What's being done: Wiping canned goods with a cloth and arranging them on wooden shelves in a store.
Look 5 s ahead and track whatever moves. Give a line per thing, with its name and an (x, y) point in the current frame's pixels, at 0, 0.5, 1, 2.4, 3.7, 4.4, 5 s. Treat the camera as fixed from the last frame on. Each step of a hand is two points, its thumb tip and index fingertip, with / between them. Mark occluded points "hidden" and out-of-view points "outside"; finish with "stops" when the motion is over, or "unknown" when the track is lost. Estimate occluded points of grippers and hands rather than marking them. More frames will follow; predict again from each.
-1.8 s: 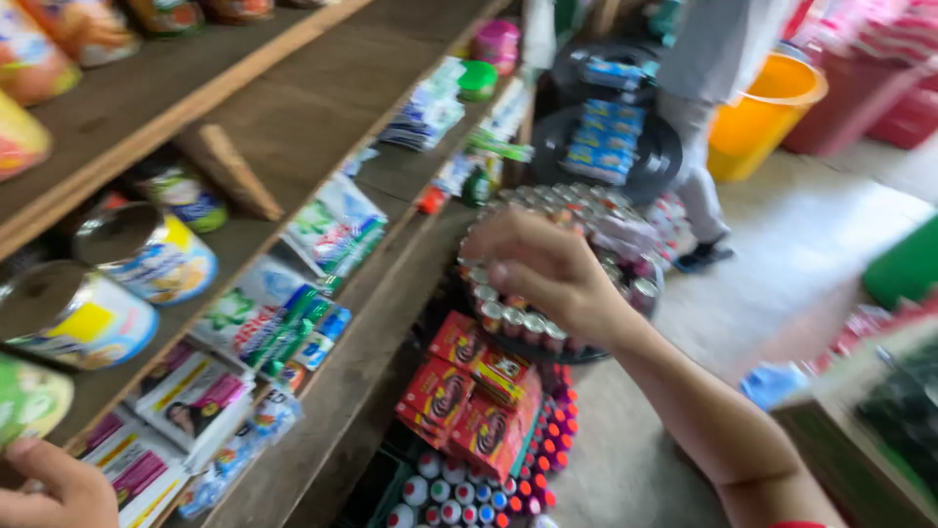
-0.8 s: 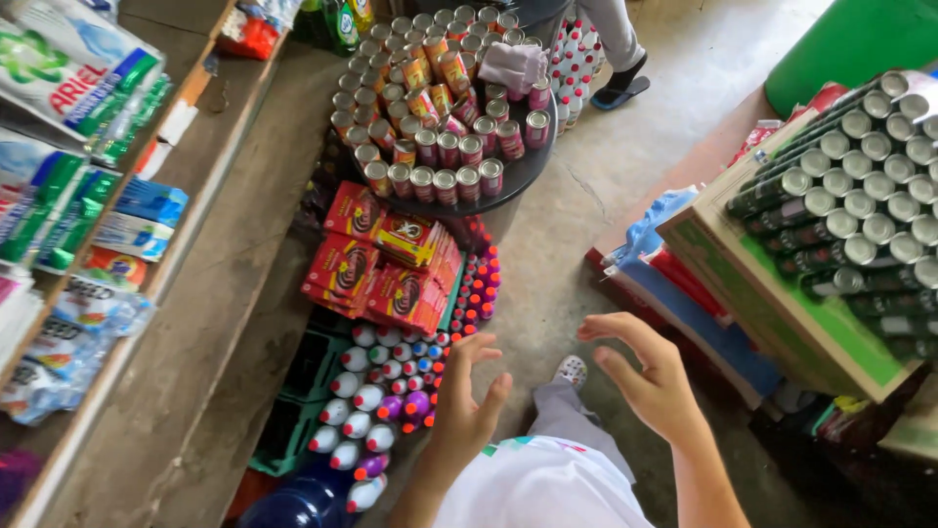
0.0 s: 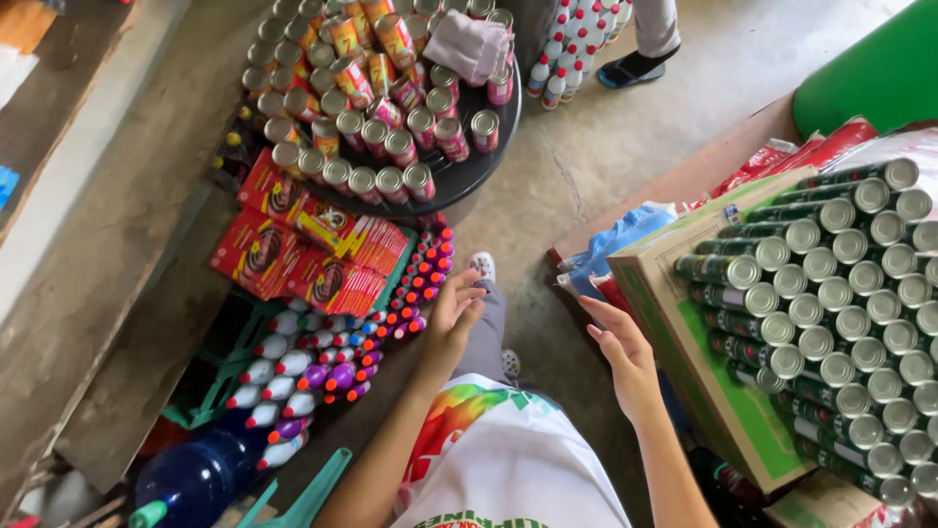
pale lilac cloth: (467, 47) (467, 47) (455, 17) outside outside outside outside
pink Bongga can: (451, 139) (451, 139) (451, 139) (420, 15) (426, 30) outside outside
left hand: (480, 304)/(475, 276) (459, 125)/(465, 115) (466, 100)/(452, 93) outside outside outside outside
right hand: (602, 332)/(591, 302) (565, 108)/(539, 108) (469, 77)/(449, 16) outside (460, 23)/outside outside outside

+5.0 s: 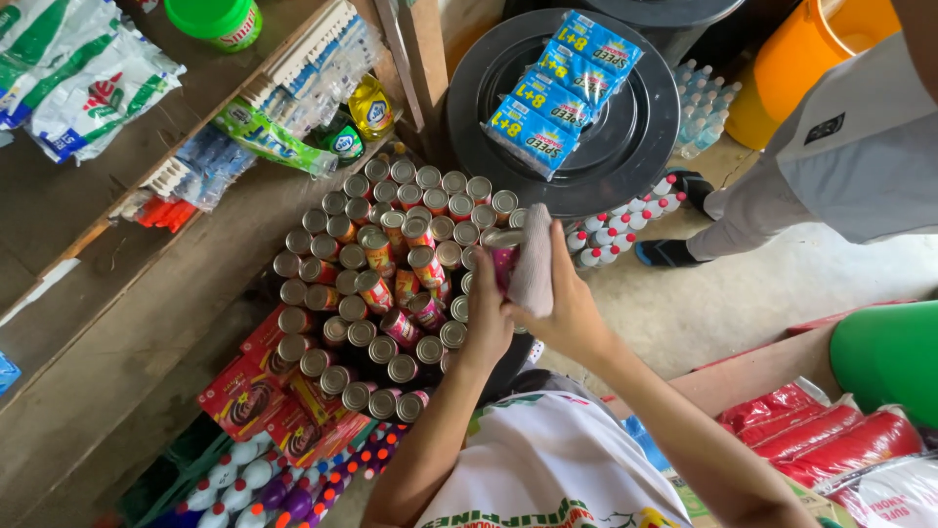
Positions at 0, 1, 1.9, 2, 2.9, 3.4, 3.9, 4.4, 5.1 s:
pale lilac cloth: (533, 264) (511, 311) (518, 278) (508, 310) (529, 255) (530, 252) (523, 273) (549, 261) (543, 283)
pink Bongga can: (504, 261) (498, 252) (493, 250) (495, 250) (500, 259) (504, 264) (499, 281) (521, 279) (485, 255)
left hand: (477, 254)/(519, 244) (473, 251)/(507, 237) (465, 244)/(506, 232) (469, 248)/(521, 243) (489, 250)/(509, 238) (518, 277)/(510, 249) (509, 286)/(496, 244) (531, 303)/(509, 254) (475, 266)/(484, 243)
right hand: (509, 313)/(560, 224) (509, 335)/(506, 299) (521, 312)/(522, 248) (512, 346)/(500, 299) (524, 287)/(535, 231) (532, 276)/(519, 228) (540, 299)/(508, 260) (549, 247)/(524, 250) (537, 299)/(536, 250)

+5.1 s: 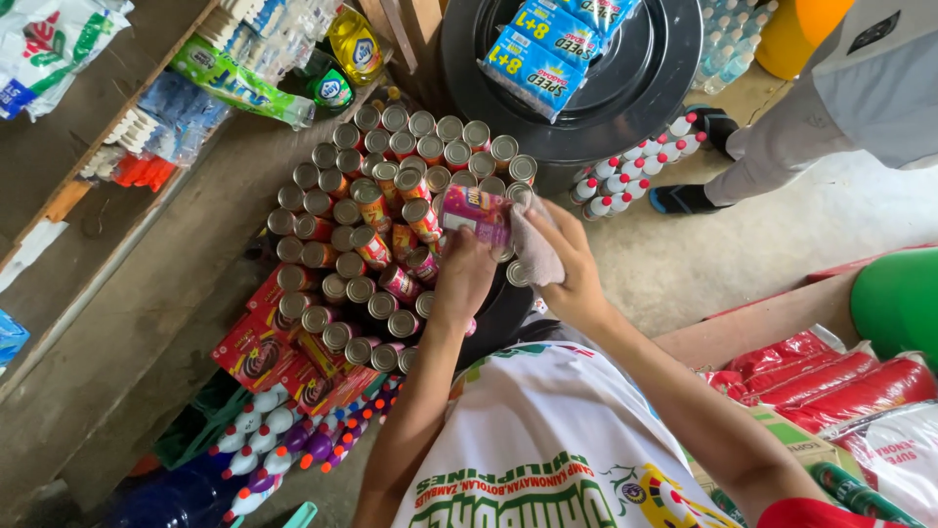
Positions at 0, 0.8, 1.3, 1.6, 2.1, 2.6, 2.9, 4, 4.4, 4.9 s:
pale lilac cloth: (536, 246) (499, 280) (498, 282) (517, 232) (500, 269) (493, 283) (500, 273) (501, 229) (502, 247) (502, 247)
pink Bongga can: (476, 216) (479, 222) (479, 226) (495, 256) (476, 254) (464, 289) (481, 299) (488, 282) (475, 348) (435, 463)
left hand: (465, 228)/(475, 203) (448, 230)/(499, 220) (452, 238)/(506, 223) (469, 235)/(498, 223) (460, 256)/(492, 239) (500, 305)/(467, 266) (503, 314)/(475, 268) (469, 288)/(459, 264) (436, 371)/(450, 323) (403, 509)/(400, 456)
right hand: (531, 263)/(529, 211) (508, 317)/(483, 269) (503, 316)/(487, 271) (513, 258)/(519, 196) (508, 296)/(496, 245) (501, 312)/(478, 261) (493, 277)/(475, 251) (504, 254)/(494, 206) (491, 261)/(478, 239) (447, 438)/(430, 442)

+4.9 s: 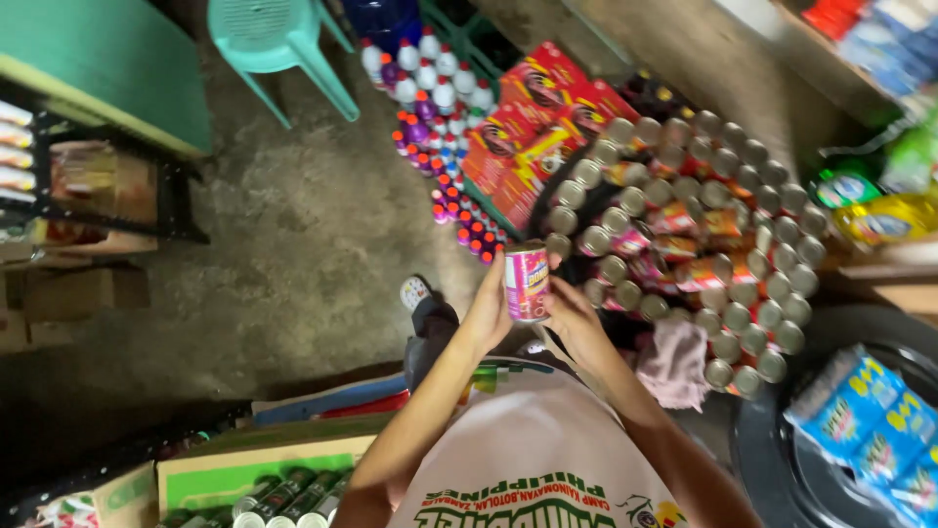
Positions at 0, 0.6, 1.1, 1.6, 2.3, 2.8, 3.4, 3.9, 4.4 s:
pink Bongga can: (528, 283) (305, 136) outside outside outside outside outside outside outside
left hand: (498, 250)/(545, 251) (226, 125)/(255, 89) outside outside outside outside outside outside outside
right hand: (549, 297)/(537, 277) (339, 141)/(349, 116) (162, 23)/outside outside outside outside outside outside outside

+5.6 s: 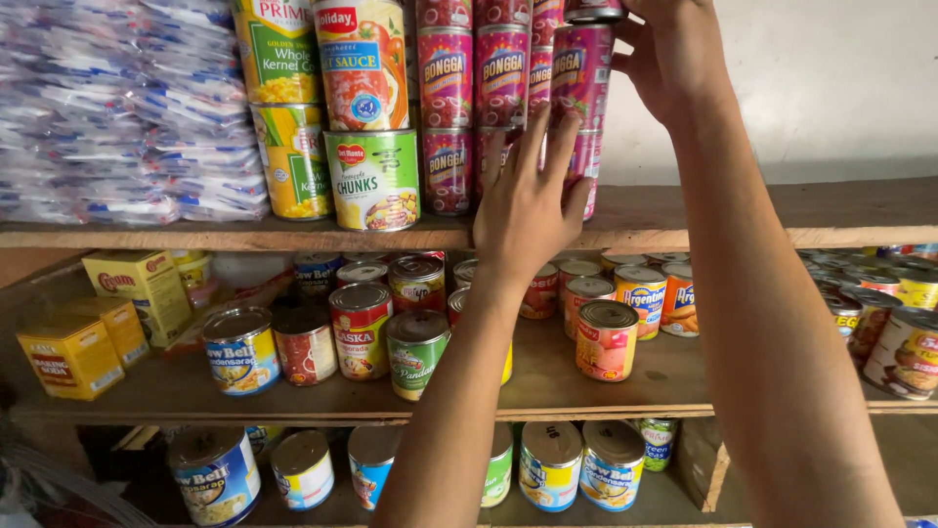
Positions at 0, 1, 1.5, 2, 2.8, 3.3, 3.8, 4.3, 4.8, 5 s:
pink Bongga can: (582, 76) (590, 73) (588, 84) (597, 97) (570, 100) (558, 103) (552, 105) stops
pink Bongga can: (582, 173) (592, 171) (591, 178) (591, 189) (567, 178) (556, 179) stops
left hand: (591, 180)/(570, 114) (597, 181)/(575, 118) (597, 183)/(574, 121) (561, 191)/(561, 156) (524, 194)/(533, 182) (523, 192)/(532, 181) (517, 190)/(522, 181) (509, 188)/(517, 181) (513, 192)/(520, 185) (517, 193)/(524, 185)
right hand: outside outside/(610, 3) (625, 12)/(609, 18) (589, 138)/(612, 111) (553, 174)/(573, 165) (543, 172)/(546, 172) (538, 169)/(559, 148) (547, 165)/(572, 148) (534, 162)/(555, 145) (535, 169)/(553, 147)

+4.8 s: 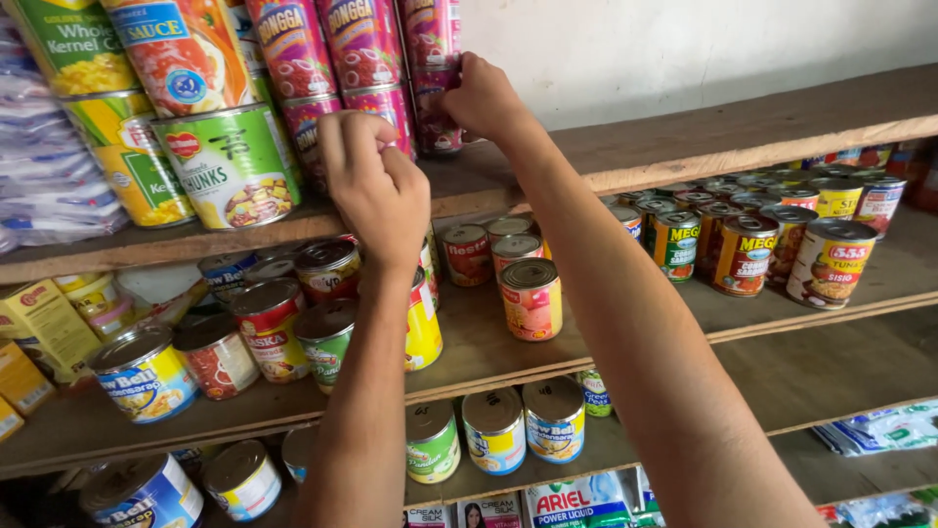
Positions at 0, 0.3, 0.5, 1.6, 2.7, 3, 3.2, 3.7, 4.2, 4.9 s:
left hand: (380, 148)/(382, 139) (383, 148)/(387, 139) (385, 145)/(388, 136) (583, 246)/(580, 246) outside outside outside outside outside outside

